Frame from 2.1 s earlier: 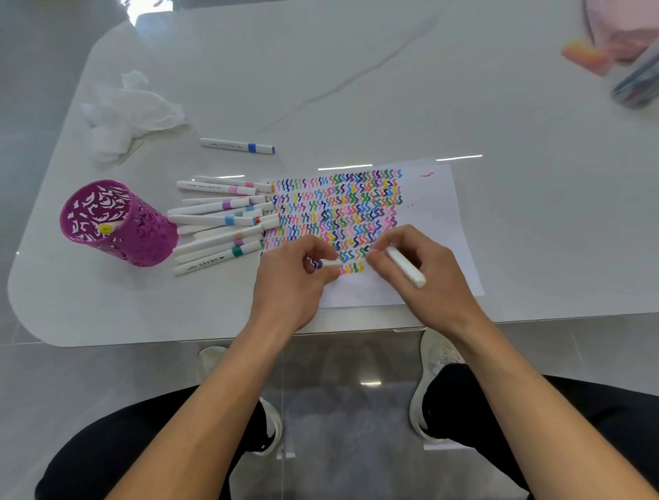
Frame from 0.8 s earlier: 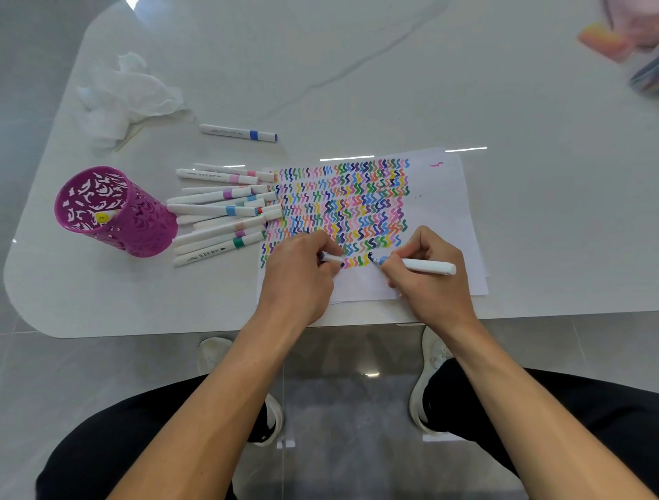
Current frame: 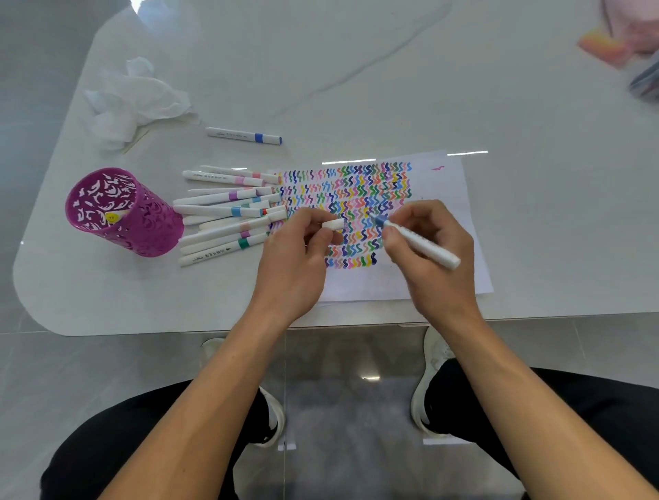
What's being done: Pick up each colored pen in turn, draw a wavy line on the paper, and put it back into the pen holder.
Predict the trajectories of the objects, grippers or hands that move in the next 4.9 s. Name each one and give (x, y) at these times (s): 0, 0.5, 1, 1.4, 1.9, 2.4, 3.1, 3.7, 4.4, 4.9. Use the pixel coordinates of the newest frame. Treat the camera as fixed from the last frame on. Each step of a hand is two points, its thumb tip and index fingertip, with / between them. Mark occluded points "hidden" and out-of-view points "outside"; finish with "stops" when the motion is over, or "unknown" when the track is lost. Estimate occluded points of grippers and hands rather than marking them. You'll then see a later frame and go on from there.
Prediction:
white marker with gray-blue band: (420, 242) (402, 226) (384, 231) (366, 223) (224, 200) (89, 185) (127, 186) stops
white marker with teal-green band: (223, 249) (223, 249) (223, 249) (223, 249) (223, 249) (223, 249) (223, 249) (223, 249) (248, 243) (264, 221)
left hand: (324, 226)/(335, 218) (319, 230)/(338, 227) (318, 233)/(337, 235) (319, 226)/(328, 221) (209, 195)/(199, 179) (47, 175)/(28, 159) (121, 199)/(89, 168) (251, 239)/(253, 223) (248, 248)/(248, 238) (261, 230)/(264, 210)
right hand: (386, 228)/(394, 220) (370, 220)/(368, 223) (357, 228)/(356, 230) (353, 224)/(348, 224) (370, 225)/(368, 233) (358, 232)/(359, 238) (356, 234)/(359, 239) (376, 229)/(378, 234) (377, 232)/(378, 236) (377, 227)/(381, 231)

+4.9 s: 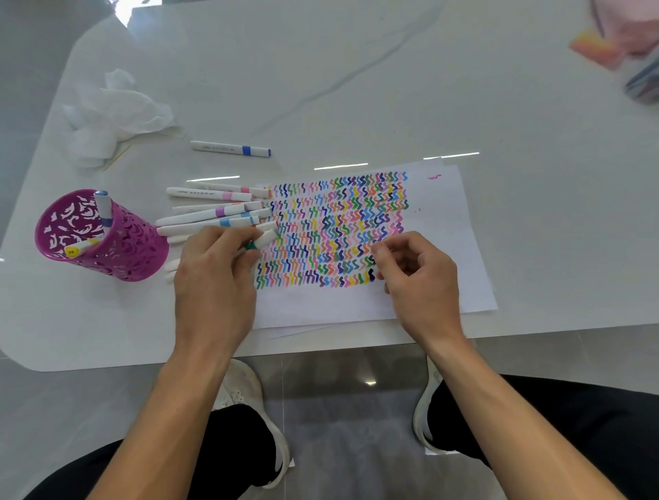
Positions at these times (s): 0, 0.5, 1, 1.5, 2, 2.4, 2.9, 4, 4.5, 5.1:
white marker with teal-green band: (253, 243) (336, 257) (378, 255) (392, 263) (399, 266) (404, 252) (389, 246) (431, 266) (429, 269) (442, 264)
left hand: (251, 250)/(253, 228) (324, 239)/(328, 216) (353, 252)/(361, 225) (353, 257)/(370, 256) (348, 261)/(364, 262) (344, 248)/(352, 246) (345, 254)/(340, 248) (353, 274)/(350, 265) stops
right hand: (375, 243)/(378, 247) (337, 275)/(354, 225) (370, 266)/(355, 245) (360, 268)/(363, 273) (357, 268)/(400, 290) (385, 253)/(387, 250) (401, 255)/(383, 227) (399, 257)/(401, 265) (396, 261)/(400, 271) (408, 254)/(410, 253)

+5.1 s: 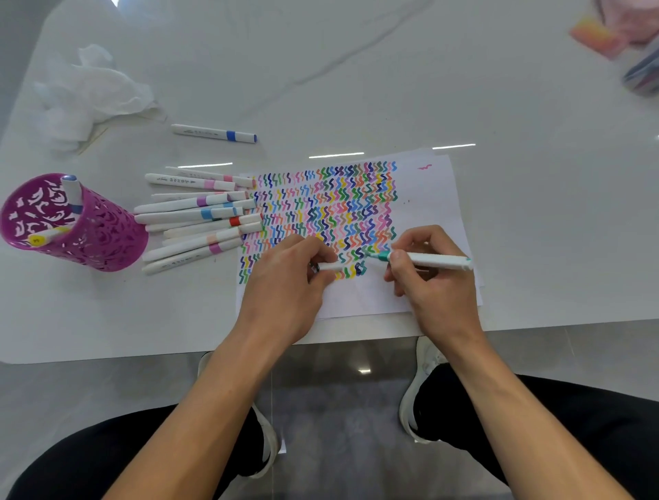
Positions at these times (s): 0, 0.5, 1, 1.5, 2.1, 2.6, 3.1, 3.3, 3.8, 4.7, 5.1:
white marker with teal-green band: (424, 260) (410, 244) (381, 243) (376, 242) (289, 222) (40, 182) (36, 191) (66, 203) (65, 206) (65, 212) (65, 212)
white marker with magenta band: (193, 255) (193, 255) (193, 255) (193, 255) (193, 255) (193, 255) (193, 255) (193, 255) (193, 255) (193, 255) (217, 256)
left hand: (333, 267)/(334, 255) (320, 242)/(330, 239) (321, 251)/(337, 247) (317, 252)/(331, 262) (261, 220)/(263, 208) outside (22, 198)/outside (60, 209)/(40, 171) (134, 213)/(90, 172) (207, 248)/(202, 228) (221, 253)/(213, 240)
right hand: (394, 247)/(396, 246) (372, 244)/(374, 237) (352, 246)/(350, 243) (353, 247)/(346, 246) (367, 229)/(368, 228) (378, 235)/(374, 234) stops

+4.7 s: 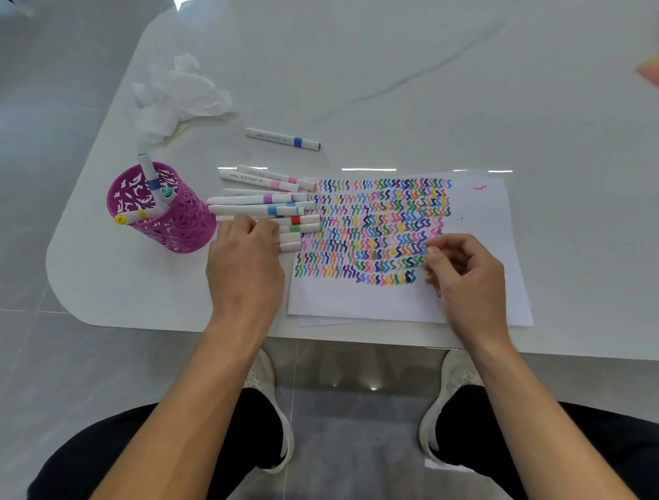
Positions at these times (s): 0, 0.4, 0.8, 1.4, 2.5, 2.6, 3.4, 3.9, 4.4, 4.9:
white marker with magenta band: (286, 247) (282, 249) (286, 253) (302, 260) (419, 267) (424, 270) (440, 286) (440, 249) (455, 257) (469, 291)
left hand: (270, 241)/(267, 223) (282, 247)/(277, 235) (279, 249)/(277, 237) (297, 254)/(299, 241) (404, 249)/(400, 241) (402, 255)/(400, 251) (398, 270)/(404, 268) (392, 254)/(386, 250) (390, 268)/(392, 257) (390, 268)/(392, 258)
right hand: (431, 248)/(428, 245) (430, 248)/(428, 245) (430, 248)/(429, 245) (436, 246)/(433, 241) (398, 269)/(408, 242) (404, 270)/(407, 249) (408, 278)/(450, 305) (448, 259)/(441, 260) (439, 264)/(441, 258) (437, 271)/(459, 279)

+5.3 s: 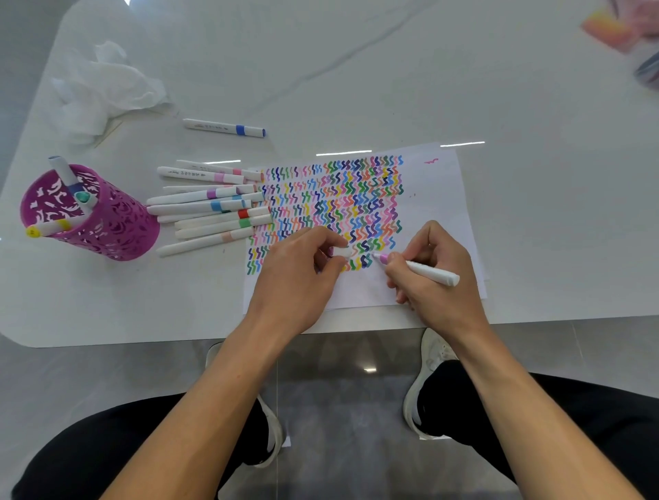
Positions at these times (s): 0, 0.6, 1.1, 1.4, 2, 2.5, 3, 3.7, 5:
white marker with magenta band: (421, 269) (423, 273) (432, 246) (399, 232) (381, 237) (375, 239) (305, 212) (25, 165) (87, 198)
left hand: (342, 254)/(345, 242) (335, 256)/(344, 246) (337, 249)/(342, 237) (318, 233)/(328, 230) (321, 247)/(339, 237) (314, 249)/(329, 244) (274, 216)/(275, 207) outside (195, 206)/(190, 188)
right hand: (384, 253)/(409, 263) (386, 261)/(411, 268) (393, 239)/(399, 228) (378, 224)/(365, 221) (368, 229)/(355, 232) (355, 235)/(345, 238) (376, 219)/(371, 224) (398, 215)/(387, 218) (410, 216)/(390, 224)

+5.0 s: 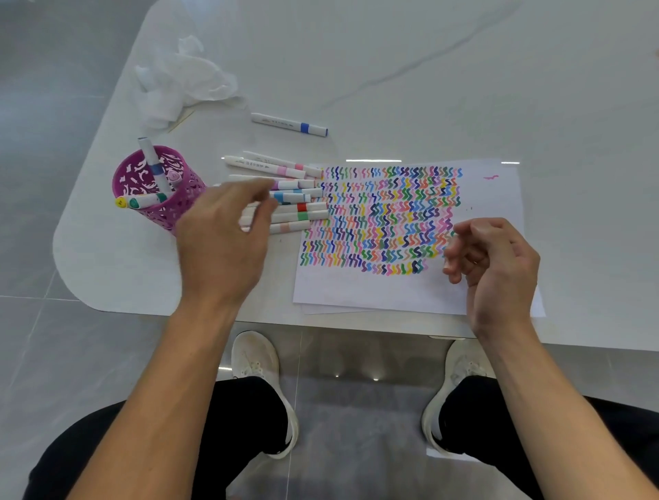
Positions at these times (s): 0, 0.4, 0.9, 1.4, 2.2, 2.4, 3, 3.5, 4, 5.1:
white marker with peach band: (282, 227) (290, 231) (313, 212) (389, 225) (437, 260) (450, 259) (459, 230) (468, 242) (488, 259) (489, 268)
left hand: (270, 195)/(266, 177) (286, 230)/(286, 216) (307, 214)/(305, 205) (386, 228)/(407, 198) (413, 246)/(424, 247) (417, 243)/(427, 243) (404, 228)/(403, 225) (402, 249)/(401, 239) (404, 253)/(401, 239) (396, 251)/(395, 242)
right hand: (474, 226)/(454, 231) (475, 227)/(460, 232) (475, 228)/(458, 233) (424, 241)/(423, 250) (420, 257)/(430, 269) (429, 252)/(456, 278) (461, 250)/(446, 240) (463, 256)/(446, 228) (454, 251)/(452, 255) (458, 258)/(456, 268)

